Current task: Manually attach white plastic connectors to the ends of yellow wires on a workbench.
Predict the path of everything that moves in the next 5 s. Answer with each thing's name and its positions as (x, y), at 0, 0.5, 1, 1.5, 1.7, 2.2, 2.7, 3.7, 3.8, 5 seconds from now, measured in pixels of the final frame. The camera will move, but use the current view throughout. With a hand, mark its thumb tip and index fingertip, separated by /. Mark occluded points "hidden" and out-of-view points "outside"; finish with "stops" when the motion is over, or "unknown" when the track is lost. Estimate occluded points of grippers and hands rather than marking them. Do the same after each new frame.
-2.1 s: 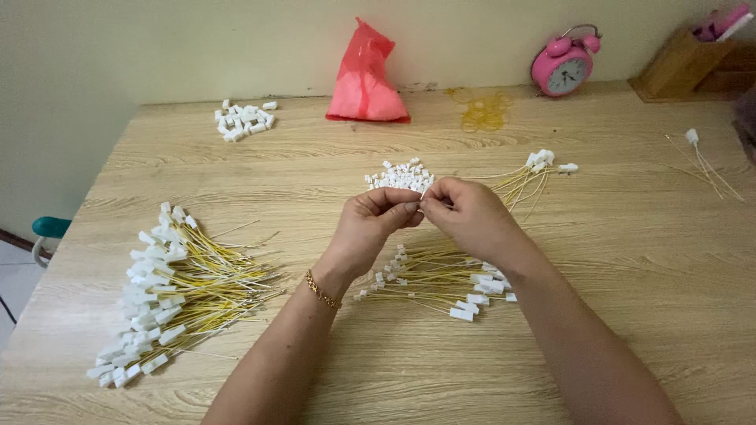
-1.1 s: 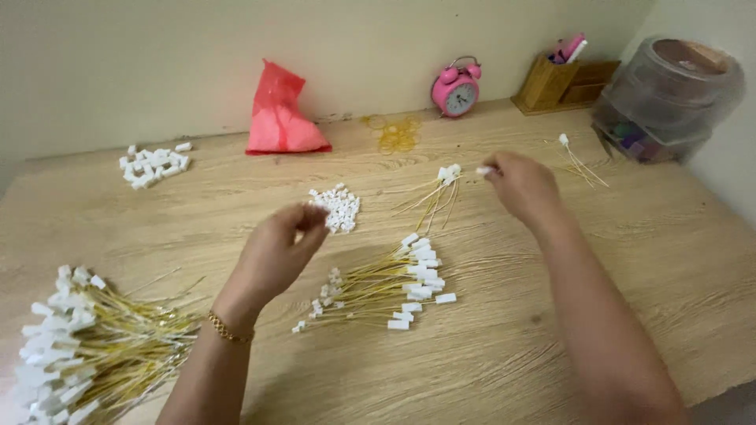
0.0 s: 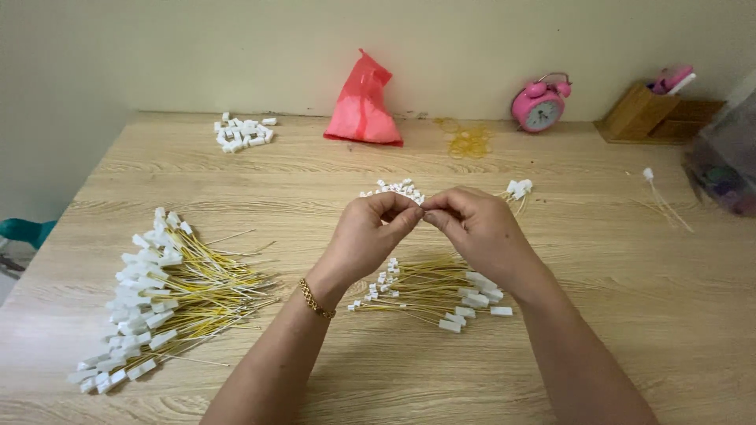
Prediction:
yellow wire pair with white plug: (423, 209) (424, 203) (420, 204) (421, 204) (429, 202) (442, 193) (430, 201) (423, 213) (424, 214) (413, 212)
left hand: (419, 212)/(418, 216) (407, 206)/(414, 206) (408, 204)/(414, 206) (409, 205)/(412, 209) (406, 203)/(409, 204) (410, 225)/(406, 220) (401, 199)/(399, 204) (398, 201)/(411, 208) (399, 202)/(411, 208) (398, 208)/(406, 213)
right hand: (428, 214)/(427, 207) (434, 208)/(433, 205) (430, 204)/(429, 204) (429, 208)/(429, 210) (433, 203)/(434, 206) (445, 195)/(447, 202) (437, 203)/(438, 211) (429, 214)/(432, 218) (429, 215)/(433, 218) (414, 213)/(418, 219)

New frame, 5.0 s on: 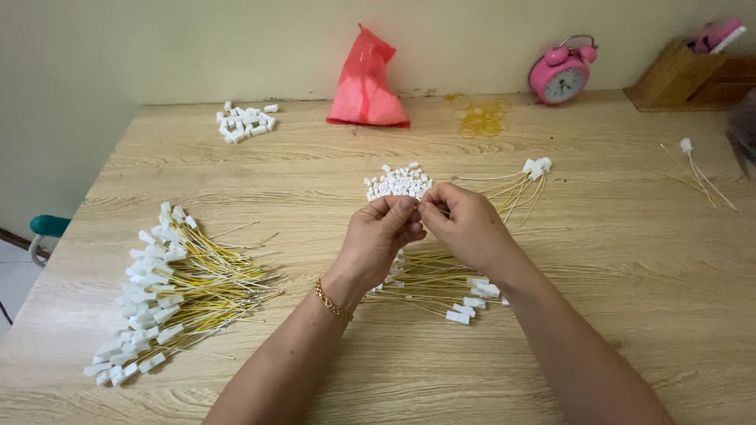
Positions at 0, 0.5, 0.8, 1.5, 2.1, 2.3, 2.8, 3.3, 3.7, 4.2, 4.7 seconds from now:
yellow wire pair with white plug: (421, 204) (443, 238) hidden hidden hidden hidden hidden hidden hidden hidden hidden
yellow wire pair with white plug: hidden hidden hidden (523, 173) (531, 158) (477, 193) (475, 203) (427, 206) (427, 201) (423, 201) (429, 197)
left hand: (405, 201)/(414, 206) (405, 223)/(400, 236) (406, 225)/(405, 236) (405, 222)/(403, 232) (421, 200)/(410, 180) (464, 209)/(458, 171) (423, 218)/(420, 215) (420, 212)/(419, 208) (412, 205)/(416, 202) stops
right hand: (422, 207)/(426, 211) (563, 152)/(564, 150) (535, 173)/(527, 162) (539, 174)/(520, 164) (536, 160)/(540, 150) (486, 200)/(486, 184) (531, 192)/(522, 182) (430, 210)/(428, 201) (438, 203)/(437, 202) (431, 204)/(431, 201) (437, 199)/(436, 206)

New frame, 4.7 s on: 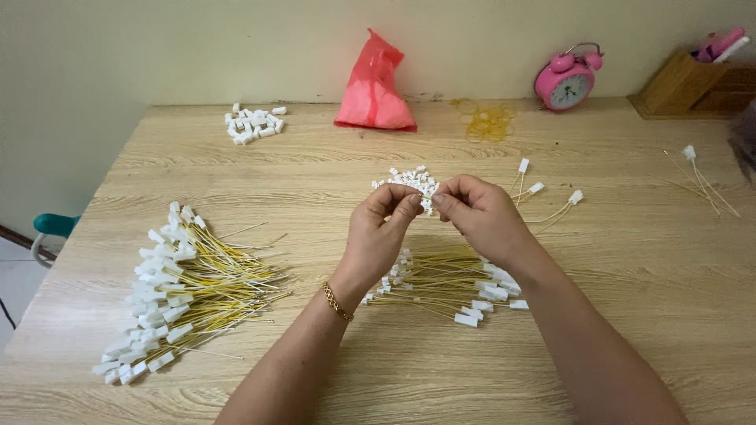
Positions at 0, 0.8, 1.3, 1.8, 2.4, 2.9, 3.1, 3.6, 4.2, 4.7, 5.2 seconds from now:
yellow wire pair with white plug: (430, 196) (444, 180) (439, 193) (428, 205) (429, 206) (427, 208) (442, 223) hidden hidden hidden hidden
yellow wire pair with white plug: (558, 214) (558, 214) (558, 214) (558, 214) (558, 214) (558, 214) (558, 214) (541, 207) (543, 224) (492, 215) (471, 216)
small white connector: hidden hidden (410, 191) (420, 203) (423, 205) (425, 207) hidden hidden hidden hidden hidden
left hand: (416, 198)/(419, 202) (423, 213)/(427, 208) (405, 191)/(408, 191) (408, 200)/(418, 195) (410, 202)/(420, 198) (415, 208)/(422, 205) (415, 210)/(422, 210) (407, 240)/(401, 239) (458, 234)/(458, 216) (465, 235)/(481, 205) (411, 219)/(410, 216)
right hand: (439, 198)/(437, 204) (450, 182)/(454, 189) (445, 194)/(447, 202) (436, 205)/(440, 210) (436, 209)/(441, 211) (428, 207)/(433, 213) (437, 210)/(443, 219) (564, 202)/(561, 195) (565, 239)/(576, 232) (497, 221)/(500, 235) (529, 195)/(523, 209)

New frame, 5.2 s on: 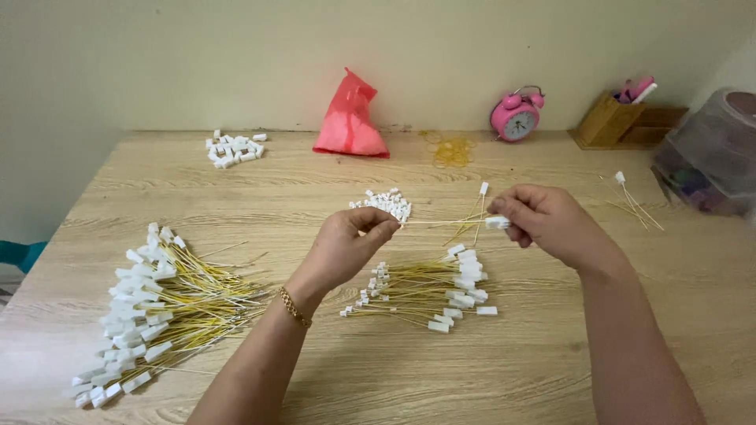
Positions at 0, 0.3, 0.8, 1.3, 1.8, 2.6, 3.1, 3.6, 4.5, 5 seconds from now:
yellow wire pair with white plug: (449, 222) (421, 218) (414, 211) (408, 210) (412, 211) (423, 206) (424, 205) (416, 209) (407, 221) (404, 223)
small white connector: hidden hidden hidden hidden hidden hidden hidden (386, 197) (400, 220) (402, 223)
left hand: (396, 226)/(394, 225) (409, 223)/(408, 228) (398, 218)/(403, 213) (399, 212)/(404, 214) (399, 211)/(405, 208) (400, 223)/(407, 216) (398, 225)/(393, 220) (379, 194)/(381, 197) (386, 212)/(396, 220) (393, 217)/(400, 225)
right hand: (497, 205)/(493, 218) (433, 209)/(436, 200) (422, 212)/(424, 213) (417, 216)/(415, 214) (420, 212)/(418, 216) (428, 207)/(431, 211) (427, 207)/(429, 211) (421, 211)/(423, 218) (415, 222)/(419, 226) (410, 227)/(415, 228)

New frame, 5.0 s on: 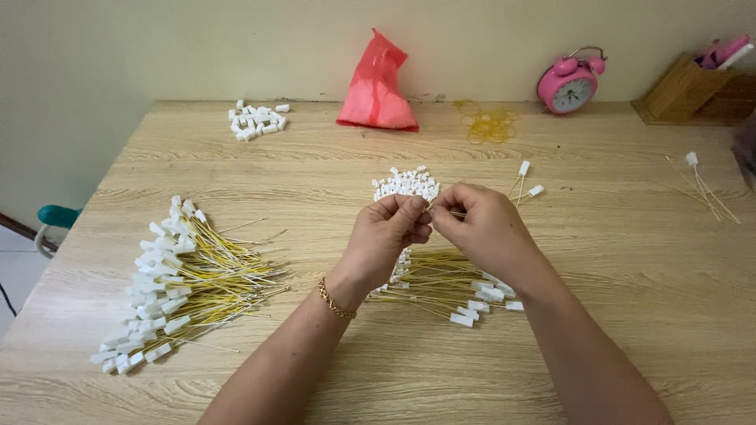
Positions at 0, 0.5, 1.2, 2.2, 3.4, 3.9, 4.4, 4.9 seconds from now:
yellow wire pair with white plug: (429, 209) (469, 250) hidden hidden hidden hidden hidden hidden
yellow wire pair with white plug: (527, 196) (511, 195) (490, 194) (434, 203) (436, 196) stops
left hand: (416, 201)/(424, 209) (415, 212)/(415, 228) (465, 201)/(455, 173) (420, 205)/(422, 203) (421, 197)/(429, 195) (422, 195)/(429, 194) (407, 196)/(406, 181) (407, 214)/(397, 211)
right hand: (435, 212)/(440, 213) (468, 192)/(468, 200) (517, 185)/(520, 177) (440, 207)/(442, 200) (445, 197)/(445, 200) stops

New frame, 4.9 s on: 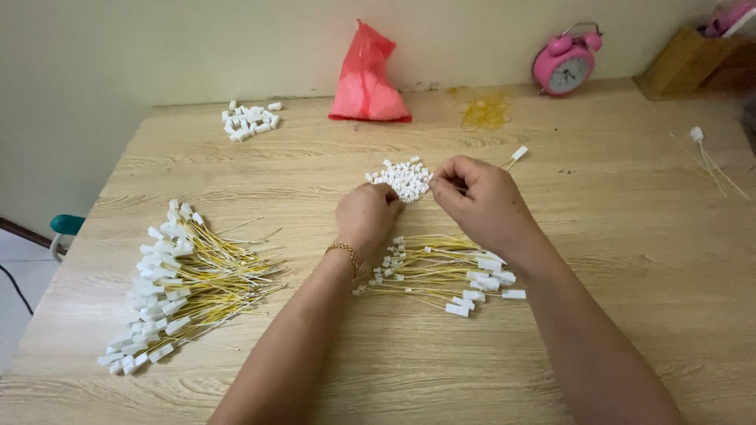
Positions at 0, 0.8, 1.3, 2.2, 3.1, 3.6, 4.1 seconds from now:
yellow wire pair with white plug: (430, 181) (425, 190) (425, 190) (427, 192) (481, 245) hidden hidden
yellow wire pair with white plug: (513, 161) (513, 161) (513, 161) (513, 161) (482, 147) (464, 188) (415, 185)
left hand: (402, 203)/(393, 201) (406, 189)/(415, 181) (408, 191)/(417, 183) (416, 195)/(423, 191) (428, 193)/(423, 171) (434, 201)/(430, 195) (417, 197)/(414, 195)
right hand: (434, 183)/(439, 188) (433, 191)/(434, 197) (433, 191)/(438, 199) (430, 193)/(432, 198) (520, 161)/(520, 154) (498, 179)/(489, 179) (424, 195)/(418, 183)

